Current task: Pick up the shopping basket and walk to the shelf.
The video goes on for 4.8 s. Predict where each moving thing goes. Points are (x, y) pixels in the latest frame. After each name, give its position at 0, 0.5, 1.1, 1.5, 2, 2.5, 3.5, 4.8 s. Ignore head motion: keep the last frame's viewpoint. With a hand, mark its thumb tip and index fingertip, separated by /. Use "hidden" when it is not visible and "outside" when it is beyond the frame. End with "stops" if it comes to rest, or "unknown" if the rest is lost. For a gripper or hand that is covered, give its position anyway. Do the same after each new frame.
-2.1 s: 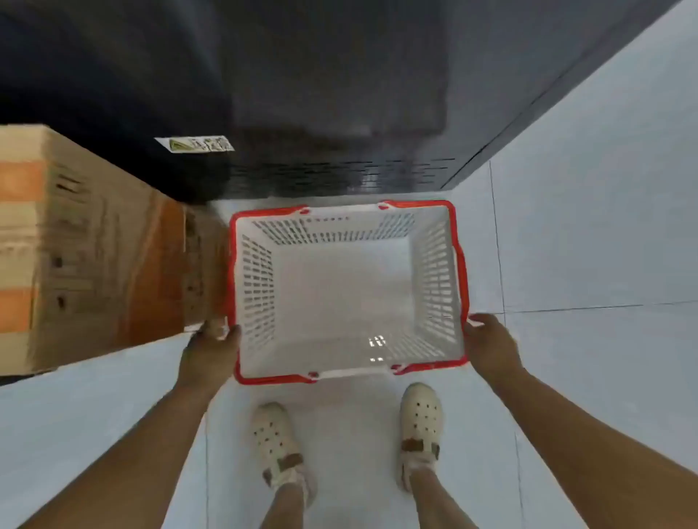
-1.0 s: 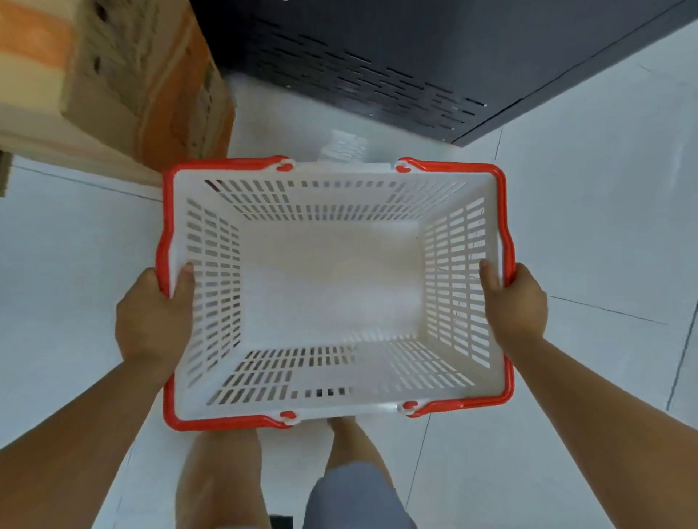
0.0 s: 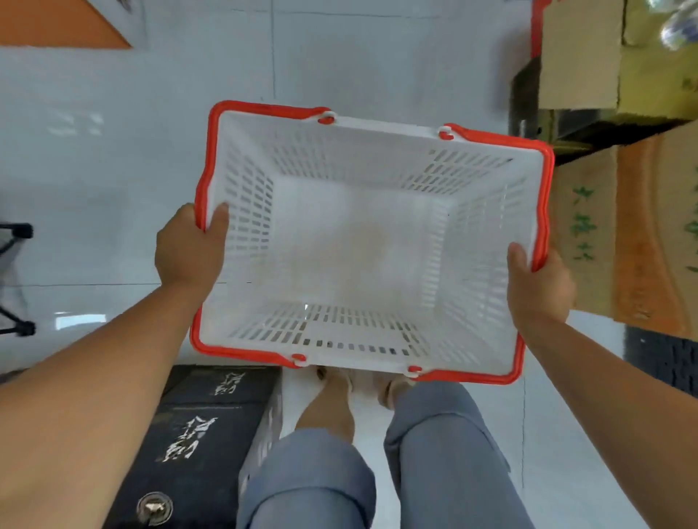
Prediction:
white shopping basket with red handles: (365, 247) (204, 147) outside outside outside outside outside outside
left hand: (222, 203)/(212, 231) outside outside outside outside outside outside outside
right hand: (520, 243)/(521, 263) (268, 1)/(296, 31) outside outside outside outside outside outside

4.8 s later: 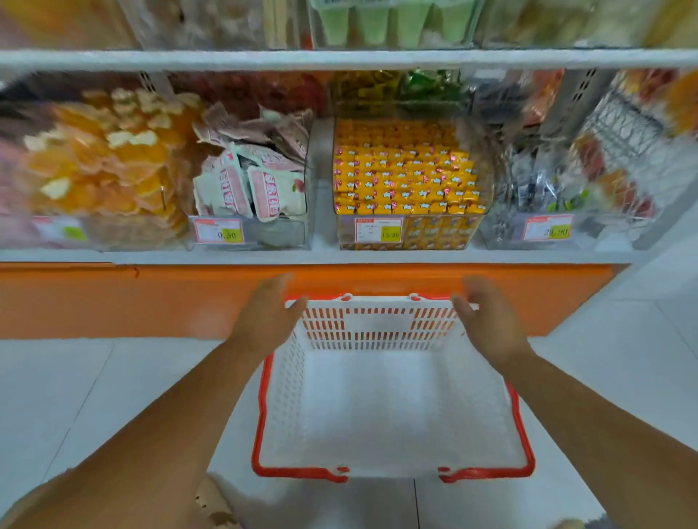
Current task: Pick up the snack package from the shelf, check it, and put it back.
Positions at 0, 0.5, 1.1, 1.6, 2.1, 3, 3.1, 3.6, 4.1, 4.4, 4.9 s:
yellow-orange wrapped snack bar: hidden (345, 201) (351, 185) (376, 225) (378, 215) (378, 202) (377, 202) (374, 204) (371, 200) (368, 206) (376, 207)
left hand: (310, 296)/(299, 282) (346, 214)/(336, 170) (355, 211)/(344, 171) (370, 243)/(362, 214) (334, 216)/(351, 198) (334, 201)/(340, 191) (334, 202)/(340, 190) (330, 212)/(336, 199) (323, 211)/(332, 203) (328, 206)/(331, 211) (343, 215)/(339, 197)
right hand: (454, 294)/(458, 280) (351, 201)/(351, 197) (372, 173)/(362, 174) (405, 212)/(413, 215) (419, 209)/(406, 209) (420, 202)/(422, 200) (420, 198)/(414, 202) (416, 204)/(412, 199) (409, 207)/(407, 203) (408, 198)/(414, 212) (414, 196)/(404, 195)

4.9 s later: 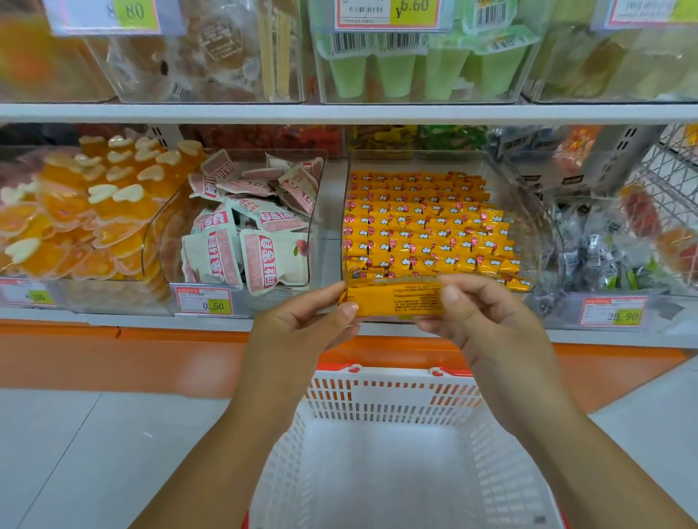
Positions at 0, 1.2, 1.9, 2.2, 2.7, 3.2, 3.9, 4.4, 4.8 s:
yellow-orange wrapped snack bar: (395, 299) (357, 265) (355, 275) stops
yellow-orange wrapped snack bar: hidden hidden (378, 281) (381, 264) (400, 313) (410, 310) (412, 303) stops
left hand: (352, 307)/(347, 277) (354, 291)/(360, 260) (368, 299)/(359, 252) (371, 291)/(362, 252) (361, 328)/(352, 306) (355, 313)/(364, 292) (353, 296)/(357, 295) (361, 315)/(361, 287) (343, 304)/(360, 286)
right hand: (448, 294)/(432, 282) (348, 272)/(343, 249) (373, 267)/(372, 264) (400, 247)/(390, 243) (464, 314)/(450, 305) (473, 321)/(447, 309) (472, 302)/(471, 300) (465, 323)/(454, 297) (468, 309)/(441, 290)

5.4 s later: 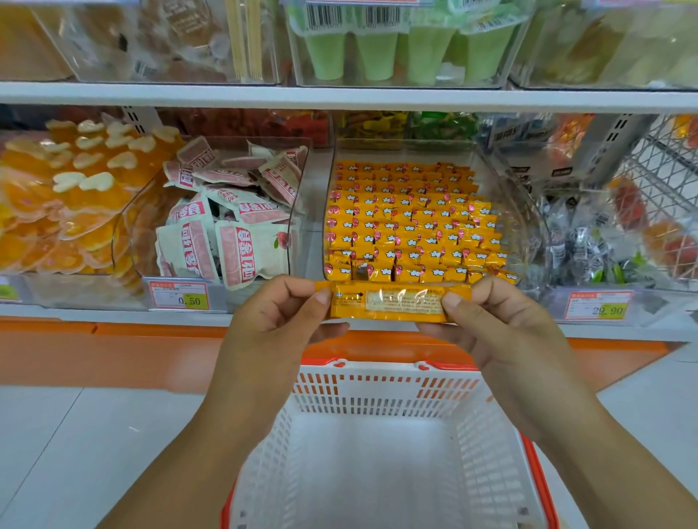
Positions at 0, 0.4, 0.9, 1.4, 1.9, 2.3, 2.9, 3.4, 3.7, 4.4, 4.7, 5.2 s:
yellow-orange wrapped snack bar: (390, 301) (394, 305) (395, 299) (377, 239) (362, 269) (364, 270) (367, 273) (367, 273) hidden hidden hidden hidden
yellow-orange wrapped snack bar: hidden hidden hidden hidden hidden (387, 272) (429, 295) (397, 319) (377, 303) (374, 310) (383, 312) (379, 305)
left hand: (323, 296)/(333, 297) (341, 299)/(350, 270) (334, 284)/(349, 292) (341, 310)/(333, 278) (345, 302)/(338, 264) (373, 306)/(361, 266) (398, 298)/(403, 273) (340, 324)/(357, 294) (320, 312)/(337, 281) (320, 297)/(317, 288) (332, 326)/(337, 298) (314, 327)/(327, 292)
right hand: (455, 310)/(463, 319) (447, 295)/(435, 290) (420, 314)/(417, 288) (380, 234)/(395, 227) (364, 258)/(363, 265) (382, 266)/(380, 262) (487, 293)/(486, 296) (457, 313)/(444, 302) (434, 317)/(419, 291) (434, 310)/(427, 298) (439, 336)/(430, 299) (447, 323)/(425, 299)

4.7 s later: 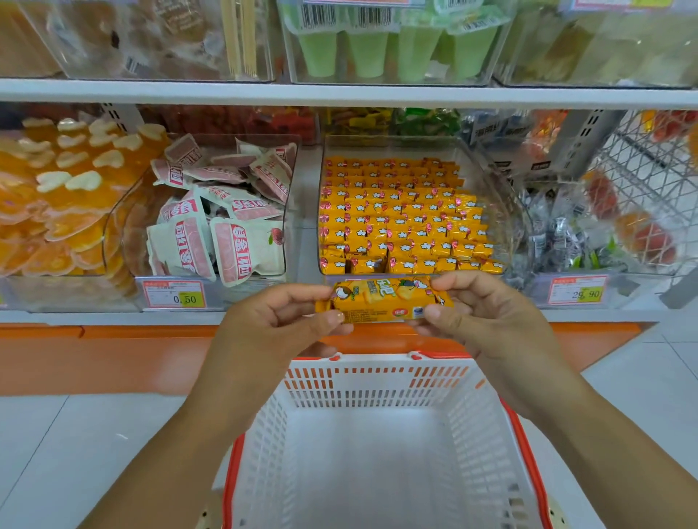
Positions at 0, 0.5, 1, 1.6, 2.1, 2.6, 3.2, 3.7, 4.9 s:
yellow-orange wrapped snack bar: (383, 300) (378, 294) (384, 299) (394, 278) (409, 226) (378, 262) hidden hidden hidden
yellow-orange wrapped snack bar: hidden hidden hidden hidden hidden hidden (401, 258) (422, 287) (378, 298)
left hand: (335, 316)/(337, 290) (317, 317)/(328, 283) (325, 295)/(327, 287) (353, 275)/(360, 268) (371, 296)/(362, 271) (367, 297)/(359, 263) (397, 303)/(385, 266) (383, 294)/(376, 272) (321, 299)/(322, 296)
right hand: (439, 318)/(427, 286) (443, 308)/(421, 287) (447, 300)/(441, 302) (432, 283)/(425, 260) (421, 227)/(429, 199) (378, 254)/(369, 247) (403, 243)/(402, 247) (486, 274)/(476, 273) (449, 295)/(445, 299)

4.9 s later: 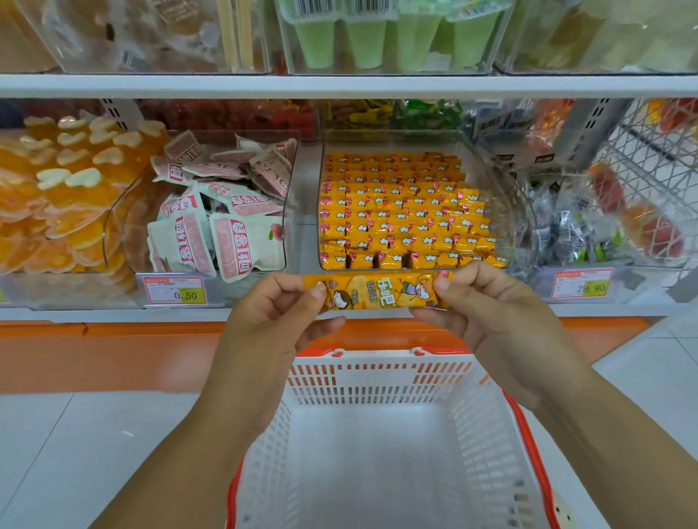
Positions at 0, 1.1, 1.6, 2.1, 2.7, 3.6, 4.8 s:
yellow-orange wrapped snack bar: (377, 291) (382, 281) (390, 283) (389, 284) (431, 268) (400, 260) hidden
left hand: (321, 293)/(322, 290) (317, 296)/(331, 273) (330, 283)/(328, 274) (330, 292)/(340, 266) (374, 257)/(381, 280) (389, 288)/(377, 256) (369, 286)/(367, 260)
right hand: (449, 288)/(446, 292) (438, 293)/(427, 282) (451, 281)/(445, 265) (450, 283)/(429, 271) (474, 254)/(481, 259) (408, 259)/(397, 257) (456, 279)/(456, 275)

